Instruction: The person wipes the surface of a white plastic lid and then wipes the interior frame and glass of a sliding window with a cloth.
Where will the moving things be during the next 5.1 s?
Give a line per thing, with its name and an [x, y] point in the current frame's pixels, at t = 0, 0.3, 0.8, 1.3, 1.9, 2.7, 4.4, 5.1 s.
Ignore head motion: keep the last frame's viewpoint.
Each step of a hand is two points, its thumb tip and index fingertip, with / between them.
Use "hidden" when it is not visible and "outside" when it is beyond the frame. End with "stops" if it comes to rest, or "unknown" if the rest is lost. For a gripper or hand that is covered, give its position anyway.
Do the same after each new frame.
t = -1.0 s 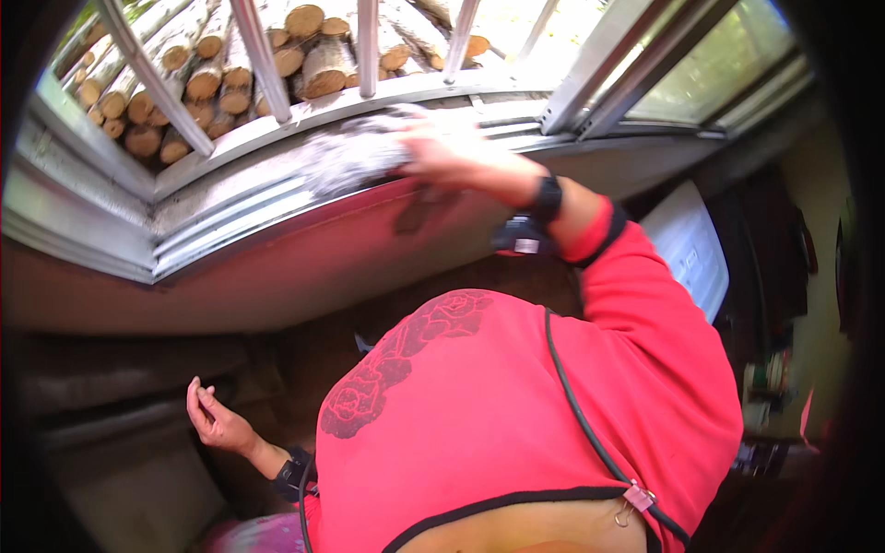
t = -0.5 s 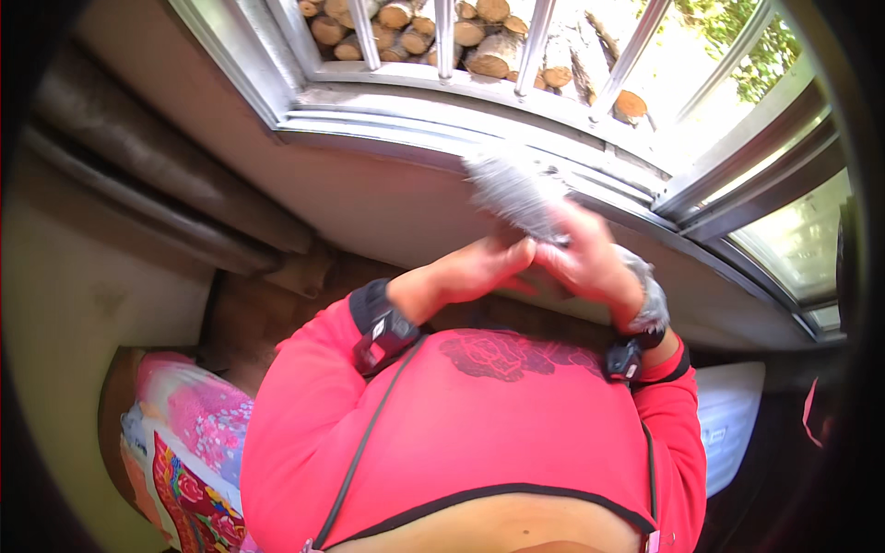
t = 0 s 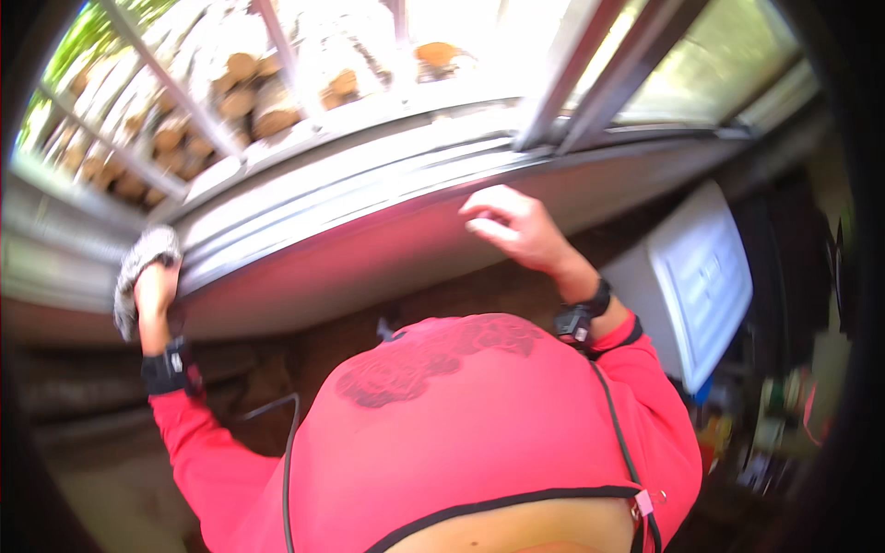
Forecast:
grey cleaning cloth: [147, 265] [266, 186] [463, 137] [444, 60] [489, 166] [634, 283] [531, 188] [201, 1]
metal-framed sliding window pane: [698, 66] [698, 66] [698, 66] [698, 66] [698, 66] [698, 66] [748, 90] outside
left hand: [171, 256]/[161, 236] [281, 212]/[278, 186] [487, 85]/[489, 86] [464, 30]/[465, 33] [502, 239]/[517, 217] [581, 24]/outside [487, 73]/[458, 40] outside
right hand: [476, 225]/[472, 212] [471, 223]/[470, 213] [587, 266]/[587, 260] [597, 263]/[597, 260] [512, 198]/[506, 157] [660, 282]/[662, 265] [540, 161]/[568, 94] [485, 94]/[513, 55]

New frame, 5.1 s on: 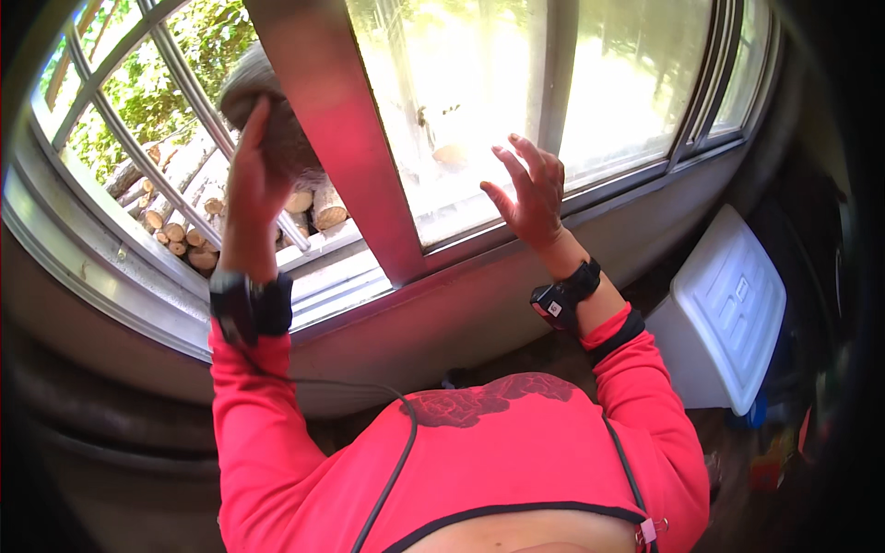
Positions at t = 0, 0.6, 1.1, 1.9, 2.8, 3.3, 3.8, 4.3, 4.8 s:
grey cleaning cloth: [274, 118] [413, 214] [258, 260] [561, 320] [713, 442] [754, 426] [776, 415] [768, 394] [768, 394]
metal-framed sliding window pane: [454, 118] [433, 103] [433, 103] [433, 103] [433, 103] hidden hidden hidden hidden
left hand: [258, 108]/[290, 92] [382, 144]/[398, 159] [228, 207]/[268, 210] [570, 334]/[577, 300] [695, 337]/[692, 337] [732, 309]/[728, 310] [729, 307]/[723, 307] [753, 324]/[752, 318] [757, 346]/[755, 340]
right hand: [484, 183]/[496, 149] [461, 202]/[468, 167] [437, 213]/[431, 181] [591, 321]/[586, 300] [734, 447]/[732, 437] [772, 432]/[769, 425] [791, 416]/[784, 420] [755, 421]/[753, 430] [766, 438]/[763, 444]

